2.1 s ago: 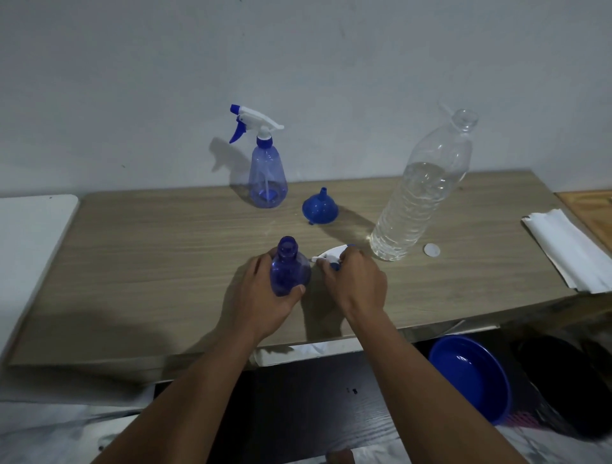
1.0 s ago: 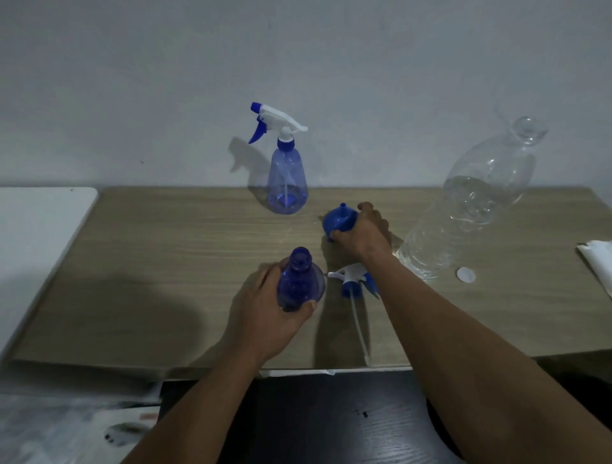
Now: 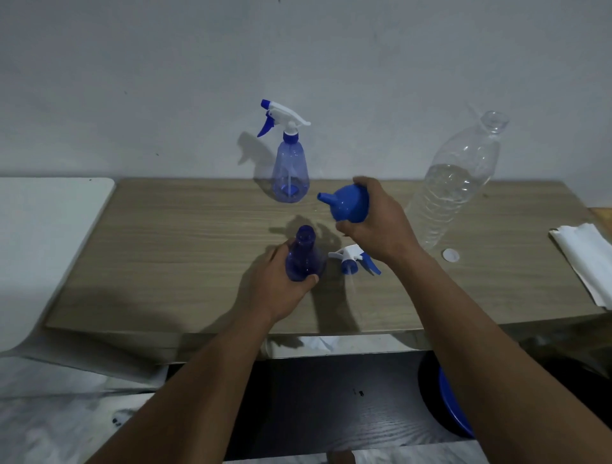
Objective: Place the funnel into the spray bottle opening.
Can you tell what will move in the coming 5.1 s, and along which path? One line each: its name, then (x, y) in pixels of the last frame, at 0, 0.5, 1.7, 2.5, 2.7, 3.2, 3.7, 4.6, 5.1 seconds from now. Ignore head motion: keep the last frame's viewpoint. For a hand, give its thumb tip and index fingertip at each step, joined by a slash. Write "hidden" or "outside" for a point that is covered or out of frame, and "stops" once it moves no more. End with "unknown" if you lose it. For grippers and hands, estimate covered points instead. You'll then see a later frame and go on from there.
blue plastic funnel: (348, 203) (321, 200) (306, 219) stops
left hand: (316, 277)/(296, 240) (315, 277)/(299, 245) (316, 277)/(302, 243) (317, 272)/(302, 247) (315, 273)/(302, 252) (317, 272)/(298, 246) (321, 272)/(302, 247) (302, 276)/(290, 241) (344, 251)/(287, 203)
right hand: (339, 222)/(356, 178) (336, 228)/(329, 218) (297, 246)/(314, 199) (297, 242)/(323, 195) (298, 238)/(324, 195) (296, 234)/(320, 200) (300, 236)/(327, 200) (350, 220)/(362, 200) (419, 194)/(509, 176)

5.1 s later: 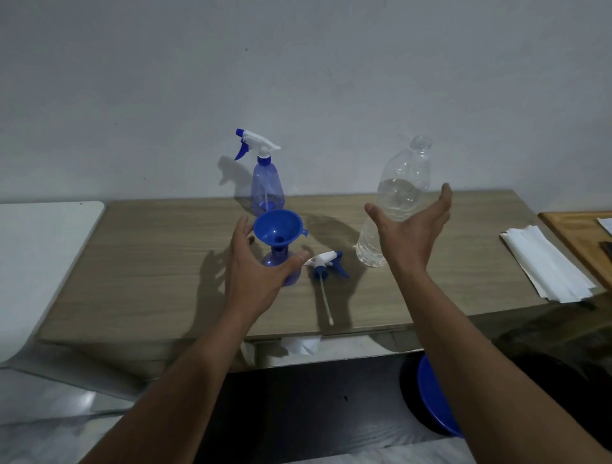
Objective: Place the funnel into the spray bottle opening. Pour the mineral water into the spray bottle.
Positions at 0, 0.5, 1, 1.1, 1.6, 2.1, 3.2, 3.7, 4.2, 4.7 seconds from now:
large clear water bottle: (395, 201) (394, 202) (400, 204) (398, 205) (390, 254) (392, 265) (398, 269) (365, 254) (375, 226) (381, 221)
left hand: (305, 254)/(257, 215) (304, 243)/(259, 211) (305, 241)/(263, 207) (304, 239)/(262, 209) (302, 240)/(261, 205) (299, 241)/(274, 213) (295, 242)/(273, 213) (295, 241)/(273, 214) (296, 238)/(267, 211) (299, 236)/(265, 205)
right hand: (369, 204)/(441, 187) (369, 205)/(410, 188) (378, 210)/(411, 180) (376, 213)/(405, 171) (366, 257)/(354, 211) (363, 263)/(344, 222) (367, 268)/(342, 238) (350, 262)/(345, 217) (355, 234)/(384, 192) (360, 225)/(403, 196)

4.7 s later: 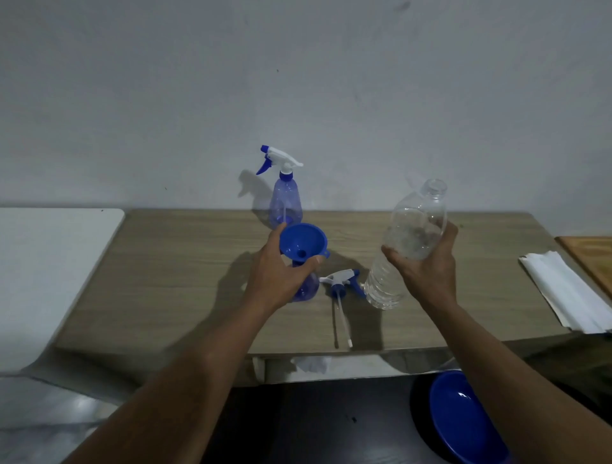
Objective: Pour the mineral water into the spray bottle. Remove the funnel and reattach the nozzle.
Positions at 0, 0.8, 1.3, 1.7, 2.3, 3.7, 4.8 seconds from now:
blue spray bottle body: (306, 286) (306, 286) (306, 286) (306, 286) (295, 280) (294, 278) (289, 281)
white and blue spray nozzle: (340, 279) (340, 279) (340, 279) (340, 279) (340, 279) (340, 279) (336, 232)
blue plastic funnel: (303, 243) (304, 243) (304, 242) (304, 242) (308, 240) (317, 249) (321, 248)
left hand: (323, 256)/(288, 222) (323, 260)/(290, 223) (326, 265)/(289, 220) (321, 283)/(271, 226) (308, 289)/(299, 271) (302, 285)/(288, 262) (297, 288)/(287, 266)
right hand: (384, 247)/(429, 220) (389, 249)/(454, 213) (410, 224)/(464, 194) (294, 259)/(333, 196) (293, 261)/(318, 225) (314, 253)/(327, 231) (331, 237)/(342, 233)

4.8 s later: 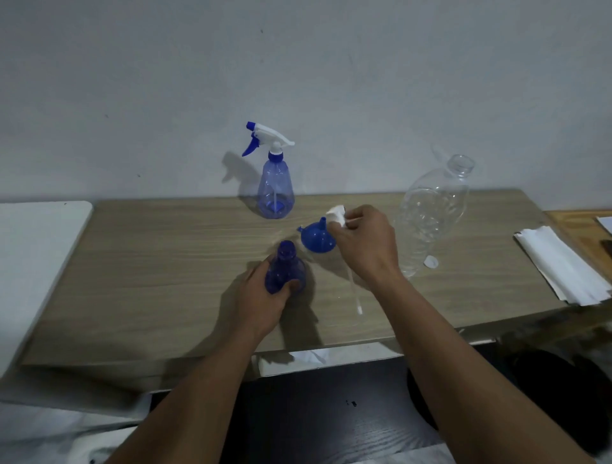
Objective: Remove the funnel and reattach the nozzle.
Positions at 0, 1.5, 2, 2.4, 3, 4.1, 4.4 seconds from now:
white and blue spray nozzle: (337, 216) (286, 223) (279, 226) (293, 229) stops
right hand: (332, 221)/(342, 216) (293, 241)/(290, 226) (279, 247)/(286, 230) (279, 250)/(287, 242) (284, 251)/(287, 239) (289, 262)/(291, 260) (312, 261)/(304, 264)

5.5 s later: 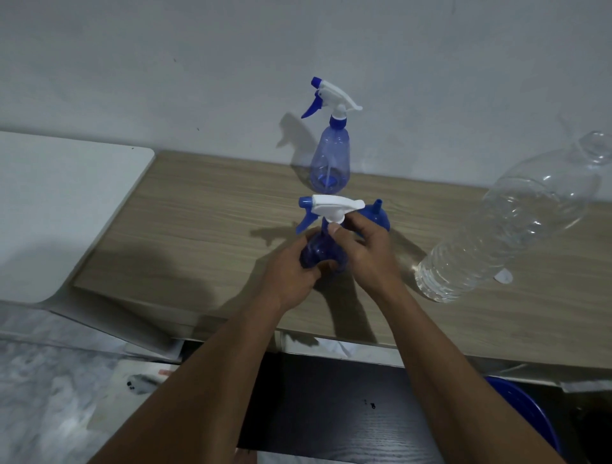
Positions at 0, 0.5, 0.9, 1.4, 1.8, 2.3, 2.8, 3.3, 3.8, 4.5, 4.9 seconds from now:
blue spray bottle body: (322, 251) (320, 251) (320, 249) (319, 249) (317, 245) (318, 251) (321, 257) (327, 294) (314, 368) (322, 374) (326, 380)
white and blue spray nozzle: (331, 208) (335, 202) (340, 201) (341, 200) (341, 198) (337, 200) (343, 205) (313, 216) (265, 270) (274, 268) (274, 277)
left hand: (334, 266)/(327, 235) (336, 263)/(324, 231) (336, 264)/(325, 229) (329, 263)/(325, 227) (326, 260)/(321, 236) (321, 263)/(320, 247) (328, 279)/(319, 243) (255, 258)/(232, 233) (200, 271)/(178, 250) (195, 280)/(179, 255) (192, 282)/(177, 256)
right hand: (330, 226)/(327, 214) (322, 225)/(333, 210) (327, 223)/(331, 210) (328, 222)/(328, 212) (326, 221)/(330, 218) (323, 225)/(328, 220) (320, 205)/(327, 202) (294, 218)/(300, 230) (242, 270)/(259, 301) (248, 269)/(271, 298) (246, 278)/(269, 301)

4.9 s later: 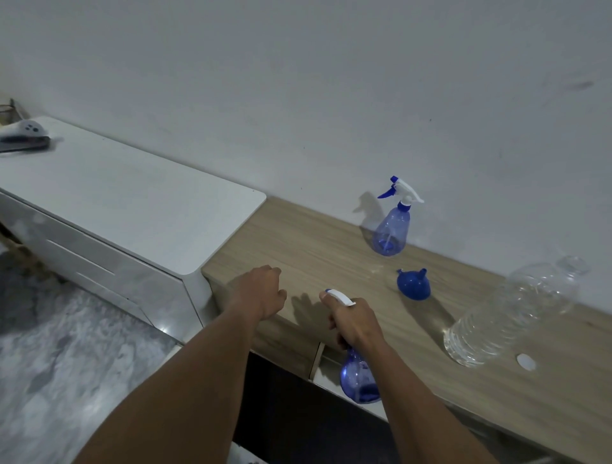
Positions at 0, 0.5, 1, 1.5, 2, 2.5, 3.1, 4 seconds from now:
blue spray bottle body: (361, 378) (361, 362) (361, 312) (338, 250) (334, 216) stops
white and blue spray nozzle: (340, 298) (349, 284) (363, 252) (346, 208) (343, 188) stops
left hand: (284, 287)/(277, 268) (300, 292)/(297, 269) (351, 329)/(352, 295) (334, 271)/(340, 249) (328, 229)/(339, 210) (330, 221)/(339, 207) (331, 220)/(337, 208) (335, 222)/(333, 212)
right hand: (325, 291)/(332, 314) (341, 296)/(351, 290) (354, 264)/(360, 268) (343, 222)/(348, 220) (343, 198)/(348, 201) (345, 207)/(350, 204) (344, 212)/(347, 211) (347, 219)/(348, 215)

